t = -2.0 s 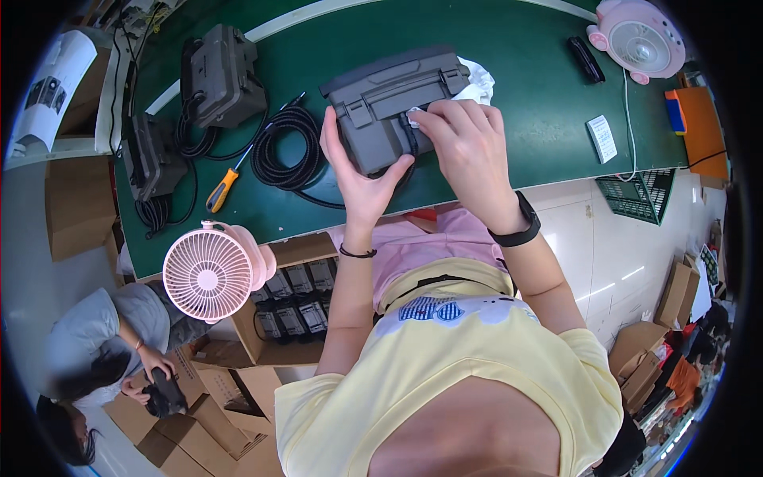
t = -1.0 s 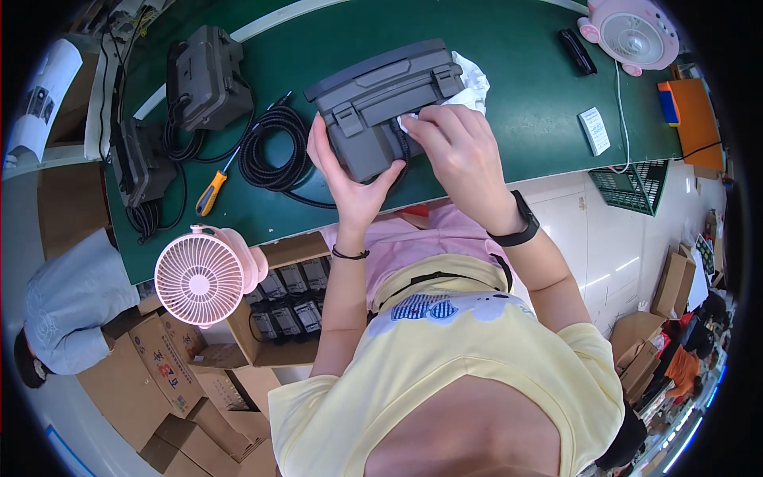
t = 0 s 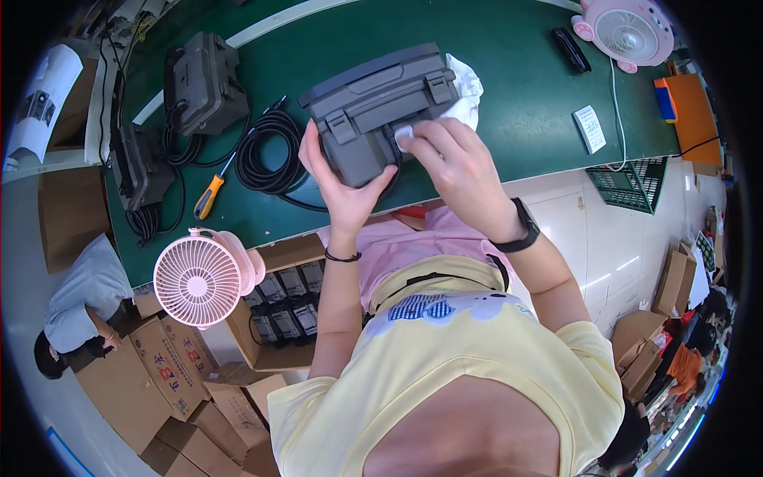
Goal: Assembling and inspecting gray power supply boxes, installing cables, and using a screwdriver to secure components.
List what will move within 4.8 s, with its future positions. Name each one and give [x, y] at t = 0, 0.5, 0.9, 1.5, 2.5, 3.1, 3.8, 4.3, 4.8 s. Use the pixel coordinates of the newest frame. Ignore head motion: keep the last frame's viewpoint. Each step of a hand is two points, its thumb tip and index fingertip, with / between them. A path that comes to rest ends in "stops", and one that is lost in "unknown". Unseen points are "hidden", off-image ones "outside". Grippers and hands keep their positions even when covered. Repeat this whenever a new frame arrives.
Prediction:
gray power supply box: [377, 112] [373, 111] [369, 107] [369, 107] [368, 108] [367, 105] [375, 114] [378, 121] [388, 129]
white cloth: [464, 91] [469, 95] [470, 92] [479, 107] [482, 104] [483, 109] [532, 79] [595, 114] [595, 114]
left hand: [393, 168]/[309, 124] [388, 165]/[304, 126] [385, 160]/[301, 121] [385, 160]/[301, 123] [384, 162]/[301, 123] [379, 155]/[296, 117] [388, 162]/[306, 125] [402, 163]/[318, 124] [412, 177]/[344, 147]
right hand: [426, 156]/[413, 137] [413, 144]/[401, 125] [408, 137]/[400, 123] [415, 143]/[402, 120] [437, 140]/[423, 129] [429, 146]/[412, 128] [629, 49]/[633, 50] [592, 51]/[598, 39] [519, 72]/[495, 52]

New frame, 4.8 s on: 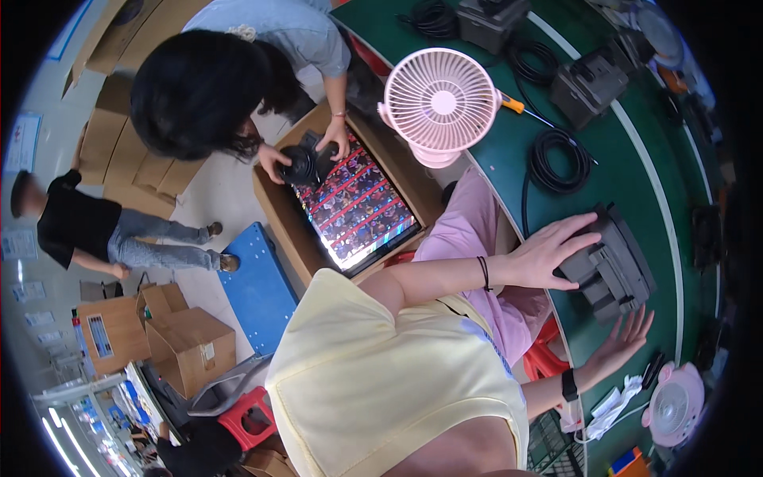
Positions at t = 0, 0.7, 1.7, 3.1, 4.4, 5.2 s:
gray power supply box: [610, 262] [598, 270] [585, 278] [590, 270] [611, 270] [621, 252]
gray power supply box: [632, 50] [632, 50] [632, 50] [688, 241] [671, 271] [671, 271]
orange-handled screwdriver: [522, 109] [522, 109] [522, 109] [522, 109] [511, 106] [566, 280]
left hand: [572, 287]/[597, 234] [527, 233]/[537, 209] [665, 108]/[646, 70] [679, 240]/[678, 215] [517, 115]/[528, 102] [567, 273]/[569, 263]
right hand: [646, 336]/[649, 314] [607, 321]/[624, 314] [575, 318]/[598, 331] [585, 306]/[610, 320] [599, 304]/[618, 323] [581, 309]/[602, 297]

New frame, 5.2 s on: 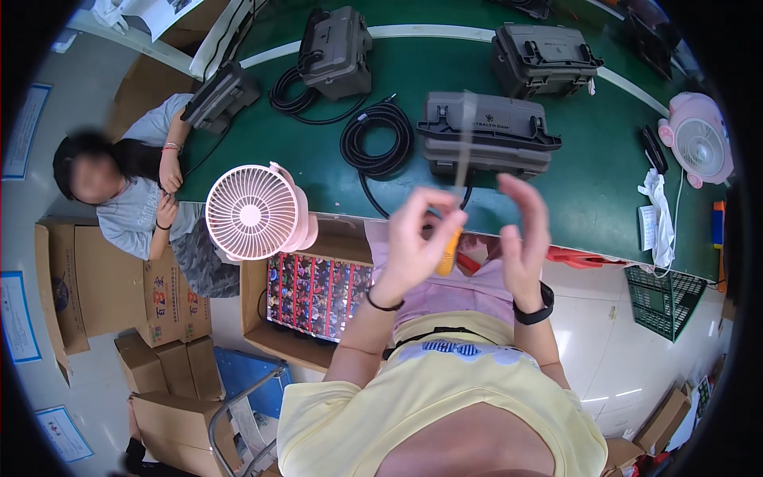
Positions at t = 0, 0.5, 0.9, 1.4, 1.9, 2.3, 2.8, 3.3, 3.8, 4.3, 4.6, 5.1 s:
gray power supply box: [486, 134] [486, 134] [485, 150] [458, 157] [479, 150] [484, 143] [468, 147] [463, 149] [455, 143] stops
white cloth: [658, 217] [658, 217] [658, 217] [658, 217] [658, 217] [658, 217] [655, 191] [599, 139] [520, 155] stops
orange-handled screwdriver: [454, 227] [562, 236] [545, 219] [533, 212] [527, 213] [536, 201] [585, 199] [632, 199] [491, 199] [486, 200] [478, 199] [495, 188]
left hand: [458, 214]/[450, 204] [458, 177]/[403, 114] [462, 170]/[415, 120] [433, 176]/[387, 140] [481, 168]/[475, 97] [481, 152]/[465, 93] [441, 120]/[437, 93] [408, 122]/[417, 109] [414, 124]/[422, 111] stops
right hand: [504, 223]/[514, 188] [585, 202]/[569, 183] [543, 180]/[547, 157] [513, 177]/[521, 148] [515, 175]/[516, 156] [526, 163]/[522, 147] [658, 205]/[665, 207] [622, 154]/[627, 139] [470, 191]/[478, 167] [484, 184]/[476, 164] [490, 187]/[483, 165] [485, 172]/[479, 158]

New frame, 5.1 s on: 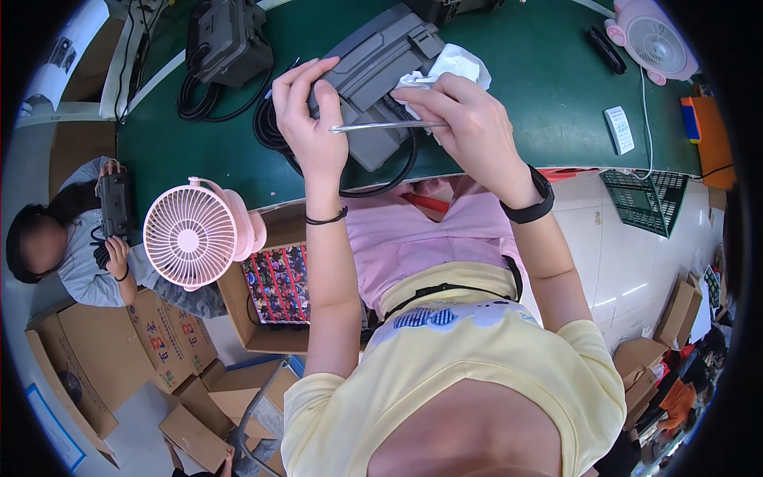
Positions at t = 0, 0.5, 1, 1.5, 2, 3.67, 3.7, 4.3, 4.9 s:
gray power supply box: [376, 83] [377, 79] [384, 83] [387, 55] [361, 54] [378, 61] [378, 62] [370, 63] [367, 69]
white cloth: [451, 72] [450, 70] [458, 79] [448, 85] [539, 80] [637, 110] stops
orange-handled screwdriver: [435, 123] [438, 133] [450, 116] [443, 129] [596, 85] [449, 100] [450, 100] [441, 102] [431, 123]
left hand: [319, 83]/[333, 62] [327, 79]/[336, 61] [336, 90]/[344, 68] [353, 83]/[365, 71] [288, 38]/[291, 31] [327, 58]/[312, 43] [328, 58]/[313, 44] [329, 67]/[310, 52] [325, 97]/[302, 74]
right hand: [420, 108]/[408, 94] [420, 108]/[415, 92] [433, 117]/[415, 99] [437, 113]/[419, 99] [561, 67]/[560, 52] [456, 109]/[453, 92] [455, 108]/[451, 91] [451, 115]/[441, 89] [438, 131]/[420, 124]

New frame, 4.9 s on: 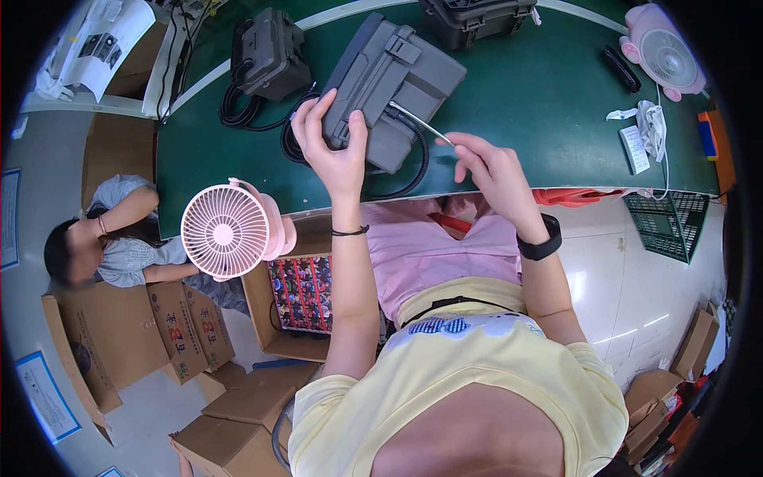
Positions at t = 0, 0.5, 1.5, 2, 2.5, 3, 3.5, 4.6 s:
gray power supply box: [393, 92] [389, 92] [409, 88] [402, 89] [392, 88] [387, 92] stops
orange-handled screwdriver: [451, 143] [457, 141] [458, 156] [448, 159] [453, 158] [452, 149] [443, 152] [524, 150]
left hand: [356, 116]/[336, 94] [354, 117]/[332, 96] [378, 105]/[356, 81] [370, 105]/[348, 82] [362, 107]/[338, 87] [358, 107]/[333, 90] [355, 119]/[329, 100] [390, 139]/[366, 116]
right hand: [457, 150]/[441, 144] [460, 149]/[452, 130] [464, 164]/[459, 150] [450, 164]/[444, 155] [450, 162]/[451, 147] [457, 158]/[452, 139] [453, 162]/[448, 149] [504, 127]/[500, 109]

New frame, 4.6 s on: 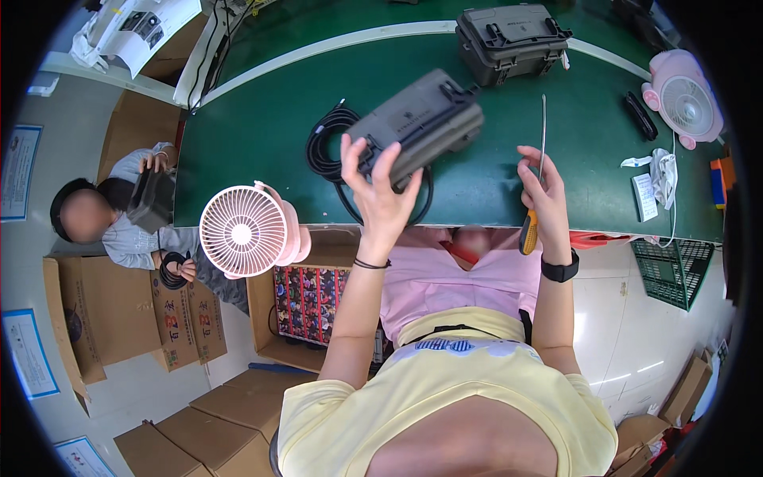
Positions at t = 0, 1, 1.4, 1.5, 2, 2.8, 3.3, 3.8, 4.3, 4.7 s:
gray power supply box: [415, 125] [267, 94] stops
gray power supply box: hidden outside outside outside [370, 75] [453, 141] [453, 155] [461, 172] [471, 173] [474, 174]
orange-handled screwdriver: [539, 191] [554, 201] [554, 198] [554, 196] [558, 193] [520, 198] [526, 203] [531, 204] [549, 208] [550, 208]
coiled black cable: hidden hidden hidden hidden hidden hidden [447, 171] [381, 148] [343, 142] [343, 142]
left hand: [414, 166]/[395, 141] [405, 11]/outside [404, 9]/outside [403, 20]/outside [406, 121]/[333, 111] [416, 156]/[387, 118] [420, 126]/[391, 87] [337, 157]/[315, 147] [399, 203]/[385, 177] [425, 233]/[443, 231]
right hand: [523, 167]/[521, 148] [554, 191]/[548, 174] [551, 188]/[546, 173] [551, 186]/[546, 171] [560, 175]/[554, 156] [501, 174]/[520, 142] [503, 180]/[528, 143] [511, 192]/[529, 144] [531, 195]/[547, 154] [532, 193]/[548, 152]

